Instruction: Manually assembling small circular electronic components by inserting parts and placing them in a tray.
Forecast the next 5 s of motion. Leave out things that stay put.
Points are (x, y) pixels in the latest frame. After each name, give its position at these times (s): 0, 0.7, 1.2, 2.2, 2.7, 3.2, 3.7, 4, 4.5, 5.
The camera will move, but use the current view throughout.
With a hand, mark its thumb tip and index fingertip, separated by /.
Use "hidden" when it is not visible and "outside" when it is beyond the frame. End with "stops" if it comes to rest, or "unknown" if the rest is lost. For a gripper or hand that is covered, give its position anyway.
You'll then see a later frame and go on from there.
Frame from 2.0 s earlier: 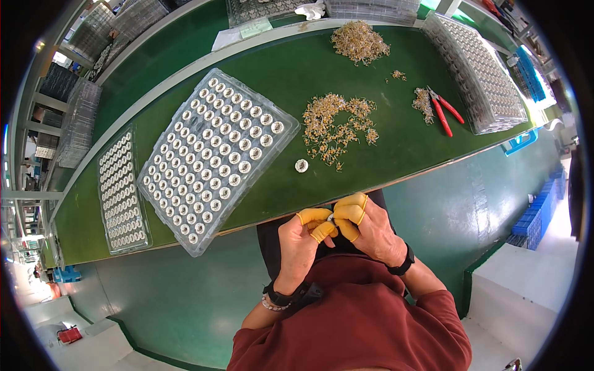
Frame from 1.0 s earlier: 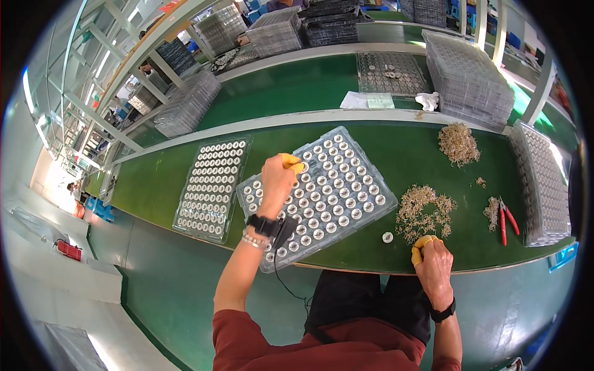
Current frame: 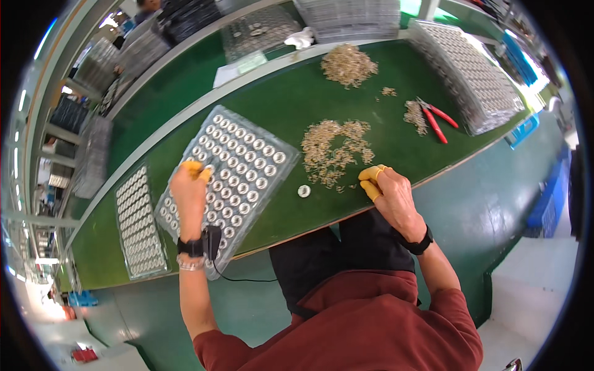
small round white component: (209, 170) (333, 228) (338, 235) (323, 225) (326, 226) (335, 229) (340, 224) (343, 228) stops
left hand: (206, 170)/(200, 167) (330, 232)/(329, 221) (335, 238)/(334, 229) (319, 229)/(320, 218) (322, 223)/(327, 212) (332, 227)/(334, 215) (339, 228)/(338, 220) (342, 234)/(340, 224) (340, 234)/(339, 224) (343, 236)/(340, 230)
right hand: (365, 184)/(367, 177) (355, 209)/(357, 203) (345, 229)/(348, 222) (345, 206)/(347, 195) (355, 193)/(359, 185) (360, 196)/(363, 190) (359, 201)/(358, 196) (352, 220)/(353, 215) (350, 227)/(349, 219) (350, 232)/(349, 221)

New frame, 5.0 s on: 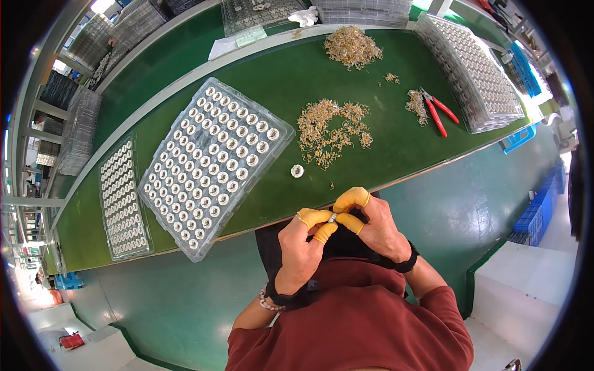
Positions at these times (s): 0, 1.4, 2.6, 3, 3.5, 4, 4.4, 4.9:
small round white component: (332, 218) (193, 140) stops
small round white component: (213, 148) (213, 148) (292, 206) (321, 214) (322, 214) (322, 210) (307, 205) (304, 204)
left hand: (332, 222)/(329, 215) (197, 138)/(192, 136) (291, 208)/(290, 198) (315, 216)/(315, 207) (316, 215)/(315, 208) (321, 217)/(316, 205) (304, 211)/(304, 196) (301, 205)/(303, 191)
right hand: (338, 218)/(339, 207) (343, 191)/(342, 185) (327, 201)/(327, 192) (327, 205)/(328, 198) (327, 209)/(330, 202) (323, 214)/(326, 205) (324, 205)/(328, 187) (334, 178)/(339, 172)

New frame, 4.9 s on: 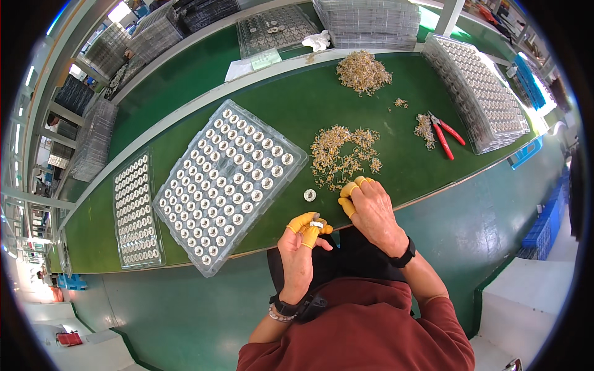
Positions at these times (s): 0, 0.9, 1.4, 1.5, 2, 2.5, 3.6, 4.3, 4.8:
small round white component: (316, 224) (324, 225) (331, 228) (331, 228) (333, 229) (333, 229) (342, 235) (343, 237) (320, 226)
left hand: (313, 226)/(316, 213) (322, 228)/(321, 217) (328, 230)/(327, 222) (328, 230)/(327, 223) (329, 230)/(330, 223) (330, 231)/(330, 223) (338, 238)/(336, 228) (343, 240)/(339, 233) (315, 228)/(318, 221)
right hand: (346, 201)/(350, 195) (352, 211)/(363, 203) (354, 210)/(363, 203) (353, 212)/(362, 205) (359, 209)/(364, 204) (364, 206)/(367, 203) (347, 229)/(350, 224) (347, 237)/(352, 228) (353, 203)/(359, 194)

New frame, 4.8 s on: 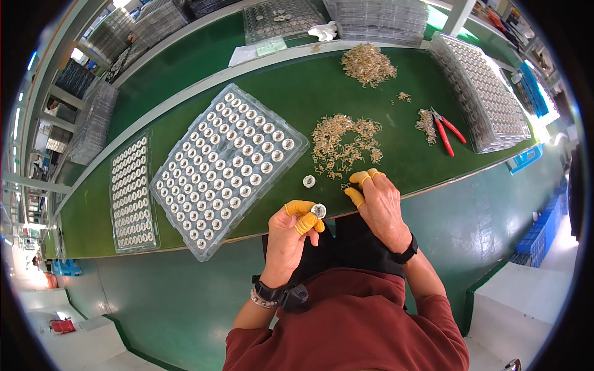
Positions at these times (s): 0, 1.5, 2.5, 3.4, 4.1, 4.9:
small round white component: (318, 211) (224, 144) (225, 153) stops
small round white component: (227, 173) (227, 173) (296, 219) (321, 231) (320, 235) (333, 252)
left hand: (313, 214)/(316, 206) (222, 148)/(219, 146) (300, 219)/(298, 208) (318, 228)/(317, 219) (317, 229)/(316, 220) (325, 240)/(323, 230)
right hand: (351, 192)/(358, 183) (368, 183)/(370, 178) (329, 211)/(330, 204) (330, 220)/(333, 213) (330, 221)/(333, 216) (336, 229)/(340, 223)

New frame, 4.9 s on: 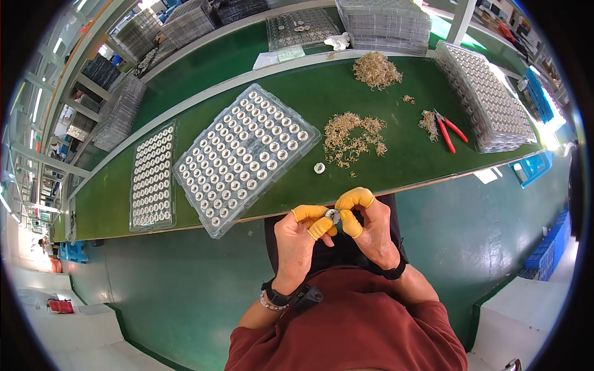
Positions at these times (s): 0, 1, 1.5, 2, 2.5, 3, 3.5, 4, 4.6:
small round white component: (332, 216) hidden hidden hidden (349, 199) (345, 211) (329, 196) (333, 200) (339, 200)
left hand: (328, 219)/(328, 211) (325, 207)/(318, 203) (323, 205)/(320, 199) (343, 205)/(335, 197) (339, 212)/(338, 202) (342, 217)/(341, 207) (323, 194)/(327, 190) (330, 196)/(336, 189) (335, 197)/(341, 187)
right hand: (339, 211)/(343, 205) (332, 195)/(330, 189) (337, 186)/(332, 176) (360, 183)/(354, 169) (353, 203)/(350, 195) (353, 215)/(353, 208) (352, 181)/(357, 175) (375, 178)/(381, 174) (371, 175)/(376, 169)

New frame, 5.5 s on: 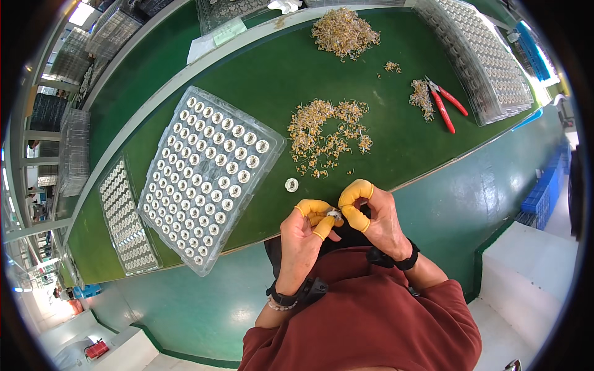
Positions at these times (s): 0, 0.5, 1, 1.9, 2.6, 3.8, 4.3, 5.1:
small round white component: (334, 214) (337, 216) (337, 219) (192, 182) (205, 170) stops
small round white component: (224, 182) (224, 182) (224, 182) (224, 182) (224, 182) (222, 185) (300, 217) (319, 220)
left hand: (332, 217)/(330, 205) (334, 222)/(332, 209) (339, 224)/(333, 212) (193, 181)/(189, 176) (206, 167)/(200, 167) (224, 188)/(218, 181) (301, 221)/(297, 210) (317, 224)/(313, 212)
right hand: (343, 209)/(346, 204) (343, 210)/(348, 205) (342, 218)/(344, 211) (360, 170)/(365, 167) (368, 174)/(368, 166) (370, 173)/(370, 166) (329, 205)/(330, 196) (327, 215)/(334, 209)

